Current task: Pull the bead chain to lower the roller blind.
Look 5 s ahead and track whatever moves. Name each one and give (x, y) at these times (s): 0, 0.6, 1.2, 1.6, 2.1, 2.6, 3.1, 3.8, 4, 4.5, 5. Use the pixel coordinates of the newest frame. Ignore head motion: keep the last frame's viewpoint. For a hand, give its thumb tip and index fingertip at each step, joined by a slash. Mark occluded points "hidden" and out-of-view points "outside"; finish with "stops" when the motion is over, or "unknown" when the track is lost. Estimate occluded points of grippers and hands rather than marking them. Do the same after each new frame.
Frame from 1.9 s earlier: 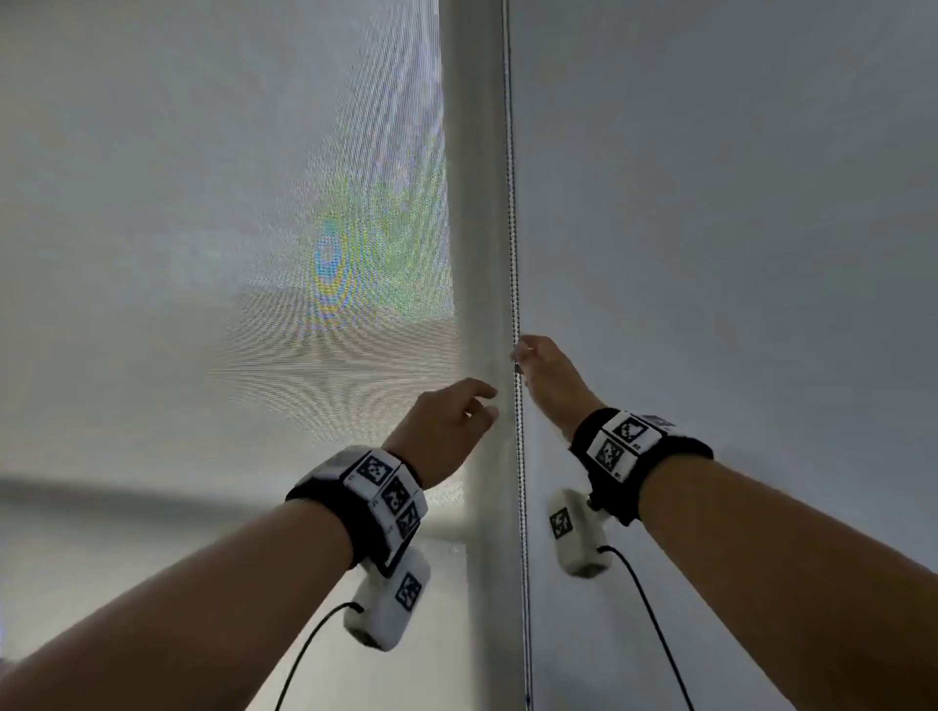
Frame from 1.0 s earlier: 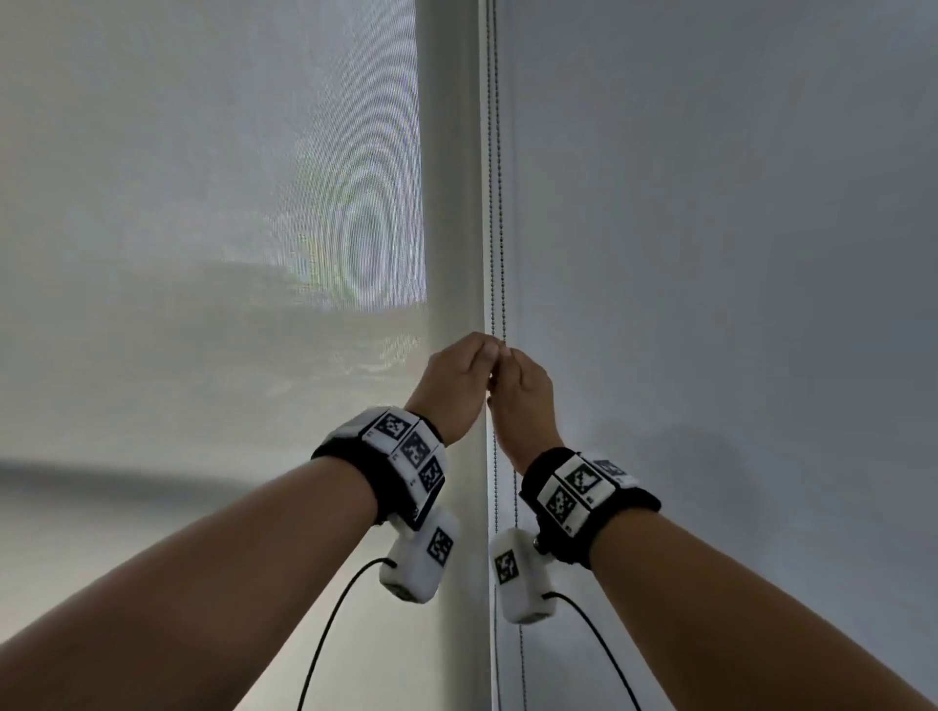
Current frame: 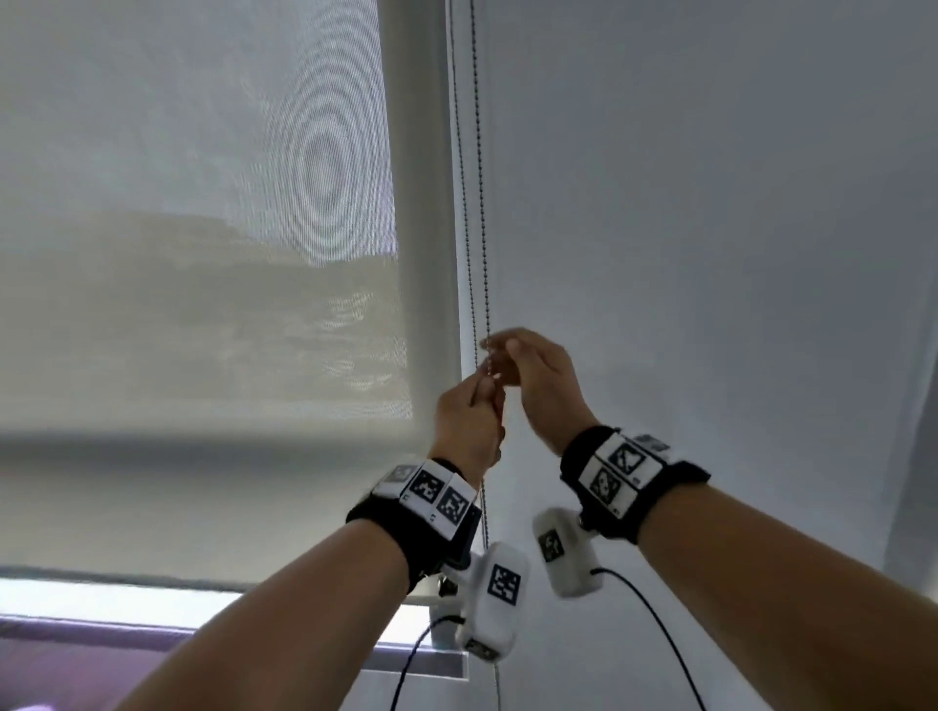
metal bead chain: (487, 367) (486, 388) (500, 402) (496, 362) (486, 356) (491, 336) (483, 343) (476, 343) (481, 352) (485, 364) (496, 387)
beige roller blind: (227, 293) (186, 308) (200, 273) (182, 242) (153, 174) (142, 139) (140, 106) (167, 72) (151, 53) (187, 62) (54, 44)
left hand: (487, 390)/(502, 403) (472, 410)/(493, 412) (494, 303)/(523, 317) (500, 355)/(514, 361) (497, 448)/(497, 448) (465, 393)/(482, 406) (479, 328)/(501, 336) (483, 463)/(497, 451) (499, 473)/(515, 474) (472, 335)/(501, 346) (495, 356)/(511, 367)
right hand: (517, 343)/(487, 352) (478, 284)/(482, 320) (491, 443)/(499, 482) (525, 352)/(497, 368) (485, 229)/(463, 261) (492, 340)/(492, 383) (483, 443)/(499, 483) (480, 229)/(447, 250) (476, 237)/(477, 271) (484, 372)/(482, 407) (523, 366)/(496, 376)

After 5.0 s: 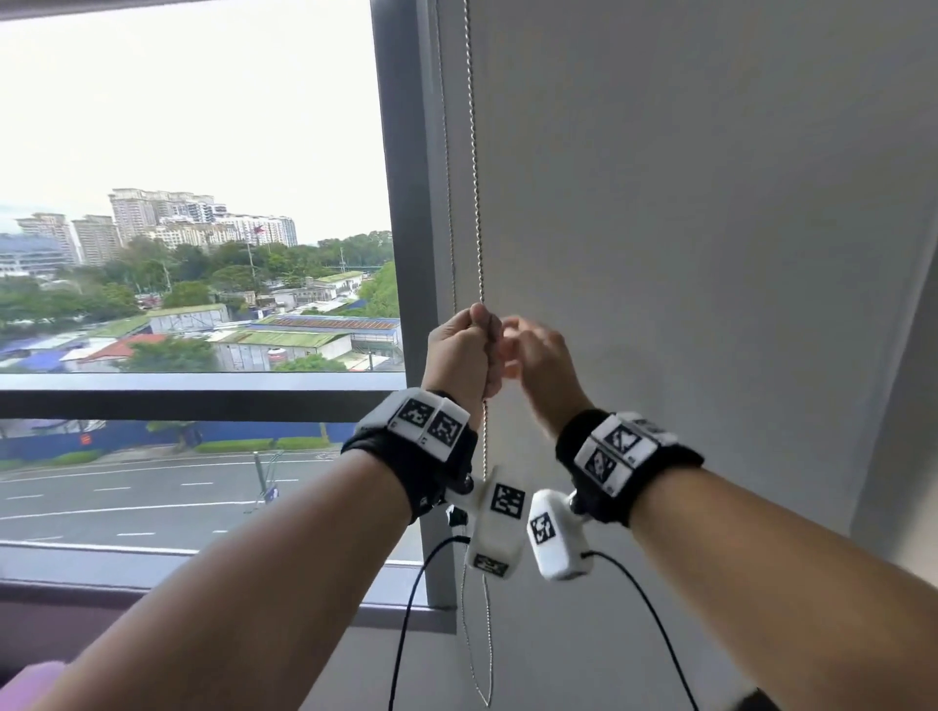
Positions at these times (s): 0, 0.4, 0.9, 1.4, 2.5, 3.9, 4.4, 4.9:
left hand: (483, 323)/(498, 333) (490, 385)/(500, 397) (477, 378)/(511, 398) (463, 271)/(500, 288) (466, 394)/(478, 396) (480, 273)/(494, 298) (472, 397)/(481, 399) (470, 365)/(505, 380)
right hand: (510, 333)/(484, 342) (479, 192)/(448, 214) (480, 232)/(482, 262) (483, 324)/(487, 358) (490, 249)/(457, 262) (493, 394)/(495, 427) (496, 269)/(466, 288) (474, 237)/(471, 252)

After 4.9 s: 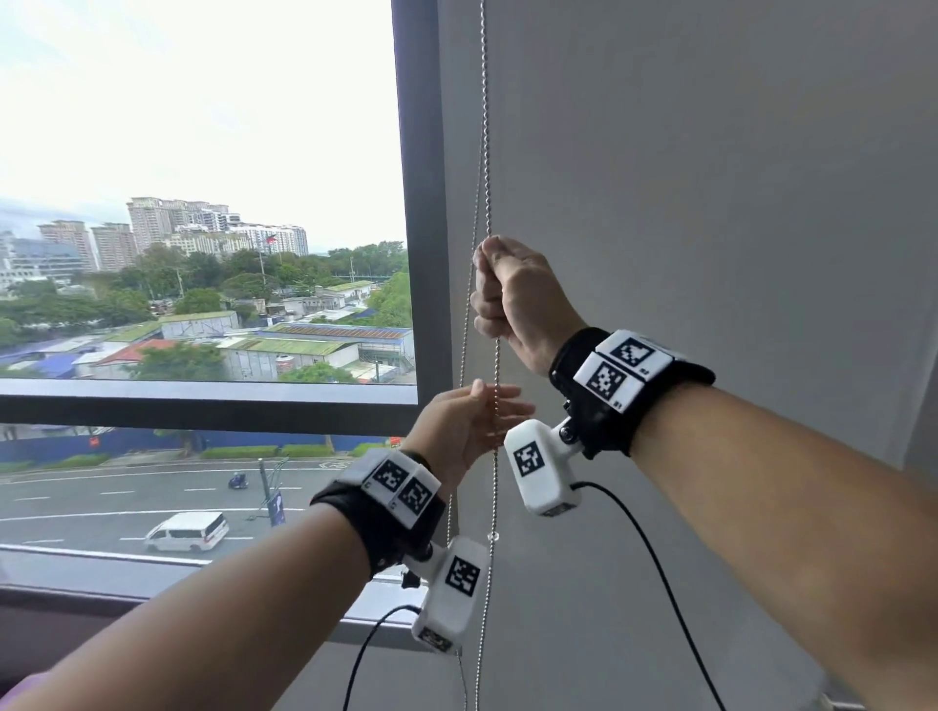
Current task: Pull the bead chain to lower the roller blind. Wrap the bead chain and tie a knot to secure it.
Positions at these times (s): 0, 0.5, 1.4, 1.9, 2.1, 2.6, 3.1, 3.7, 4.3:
metal bead chain: (497, 356) (499, 357) (494, 355) (508, 366) (508, 365) (518, 325) (522, 313) (511, 312) (485, 323)
left hand: (486, 383)/(522, 399) (479, 281)/(517, 295) (482, 421)/(501, 400) (504, 434)/(532, 435) (486, 385)/(514, 394) (500, 284)/(524, 298) (480, 289)/(475, 293) (510, 291)/(520, 298) (488, 321)/(502, 319)
right hand: (494, 254)/(490, 270) (501, 376)/(499, 395) (509, 256)/(477, 270) (510, 277)/(496, 273) (512, 304)/(497, 299) (520, 292)/(507, 300) (523, 328)/(504, 334) (507, 346)/(499, 358) (483, 366)/(480, 379)

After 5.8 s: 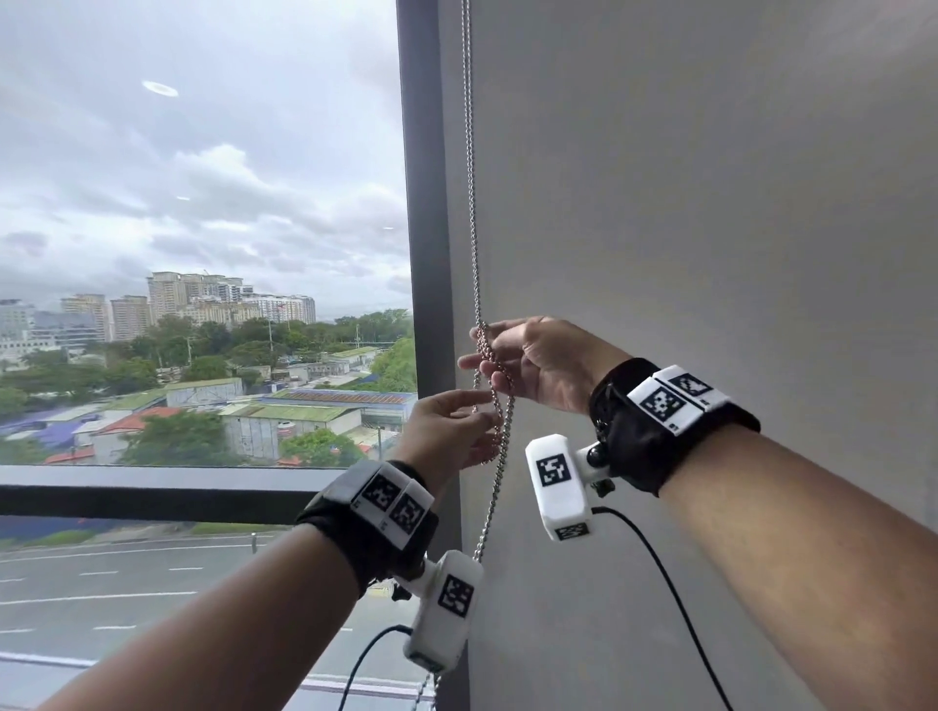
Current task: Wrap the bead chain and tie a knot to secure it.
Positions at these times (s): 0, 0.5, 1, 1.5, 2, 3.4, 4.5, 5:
metal bead chain: (488, 359) (489, 360) (491, 349) (484, 363) (484, 330) (486, 339) (514, 375) (473, 386)
left hand: (495, 415)/(491, 399) (491, 397)/(486, 394) (470, 378)/(485, 380) (480, 381)/(498, 378) (446, 349)/(462, 335) (416, 390)/(398, 415) (420, 497)/(395, 507) (472, 407)/(476, 409)
right hand: (493, 353)/(472, 338) (490, 349)/(473, 337) (489, 343)/(480, 328) (482, 352)/(478, 322) (497, 383)/(480, 340) (523, 391)/(523, 411) (527, 361)/(541, 390) (485, 381)/(483, 394)

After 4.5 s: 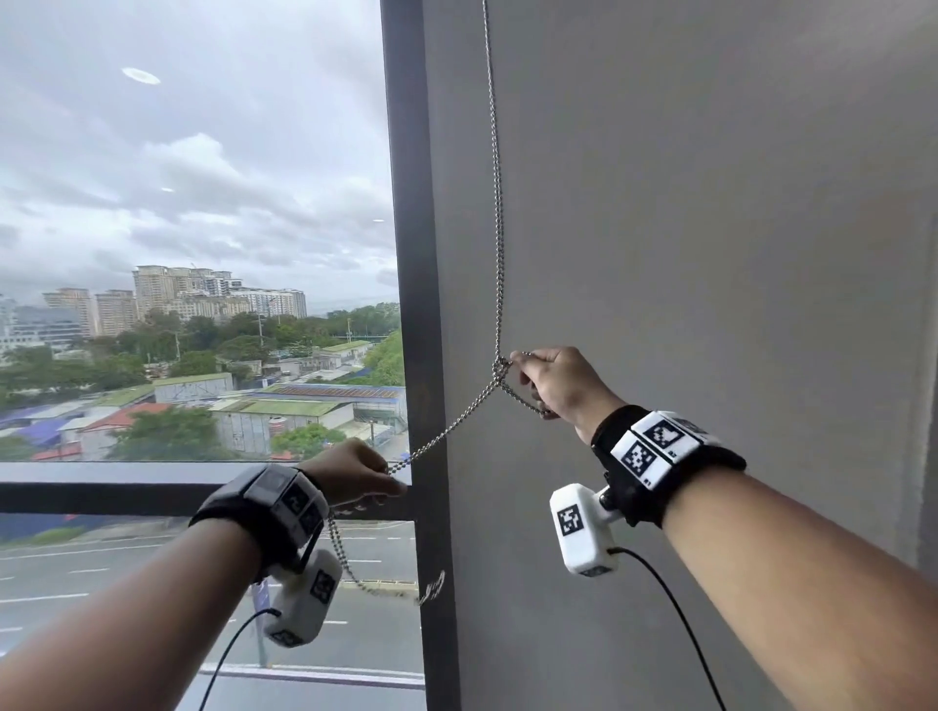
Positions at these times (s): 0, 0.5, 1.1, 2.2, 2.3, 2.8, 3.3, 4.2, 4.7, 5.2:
metal bead chain: (500, 367) (458, 378) (479, 351) (490, 358) (498, 356) (498, 333) (488, 314) (490, 310) (474, 309) (467, 312)
left hand: (407, 488)/(381, 498) (458, 398)/(462, 401) (482, 410)/(494, 412) (499, 453)/(507, 466) (499, 476)/(503, 486) (457, 253)/(485, 255) (502, 256)/(500, 255) (514, 326)/(521, 324) (500, 345)/(491, 342) (439, 324)/(435, 329)
right hand: (513, 352)/(526, 381) (470, 372)/(469, 385) (477, 329)/(489, 346) (472, 314)/(473, 331) (484, 313)/(483, 327) (497, 316)/(499, 329) (491, 322)/(468, 332) (497, 269)/(488, 259) (467, 315)/(474, 297) (487, 367)/(481, 354)

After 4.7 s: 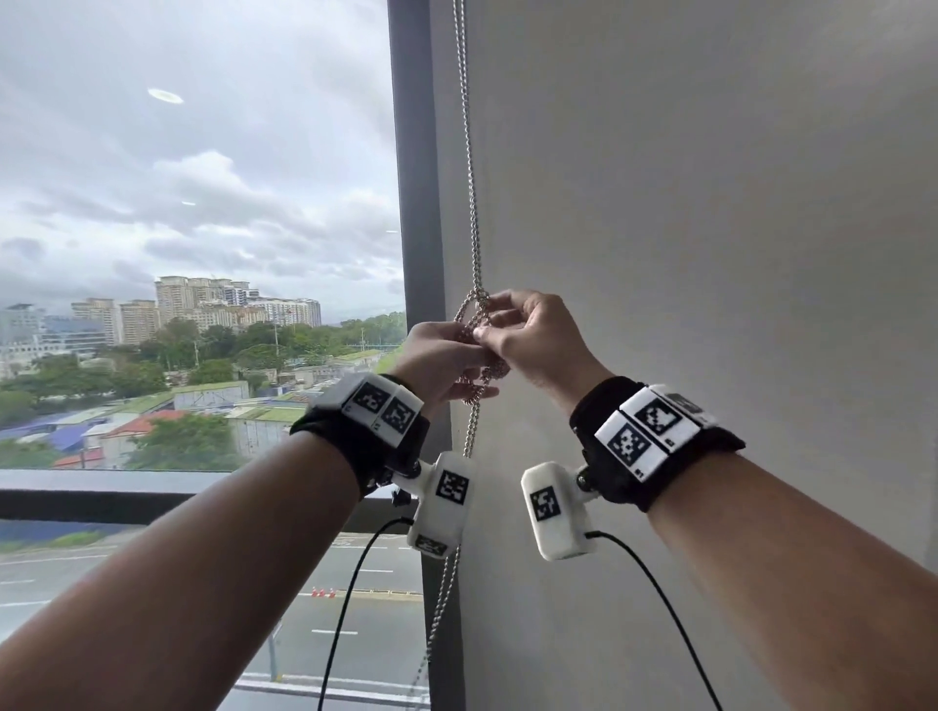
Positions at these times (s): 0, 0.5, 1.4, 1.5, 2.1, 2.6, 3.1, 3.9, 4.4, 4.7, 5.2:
metal bead chain: (478, 323) (471, 325) (505, 364) (504, 364) (480, 359) (496, 366) (483, 394) (486, 397) (472, 394) (497, 392) (485, 385)
left hand: (503, 360)/(495, 356) (442, 338)/(438, 343) (413, 499)/(396, 518) (433, 479)/(428, 500) (482, 366)/(488, 381) (485, 356)/(485, 376) (478, 376)/(483, 405) (484, 446)/(500, 460) (487, 520)/(495, 533) (493, 528)/(501, 543) (444, 291)/(461, 296)
right hand: (471, 329)/(478, 310) (491, 381)/(486, 368) (512, 380)/(506, 375) (504, 376)/(504, 375) (483, 378)/(471, 380) (485, 388)/(509, 362) (485, 368)/(493, 378) (488, 374)/(486, 384) (461, 322)/(461, 337) (484, 325)/(482, 332) (489, 327)/(486, 332)

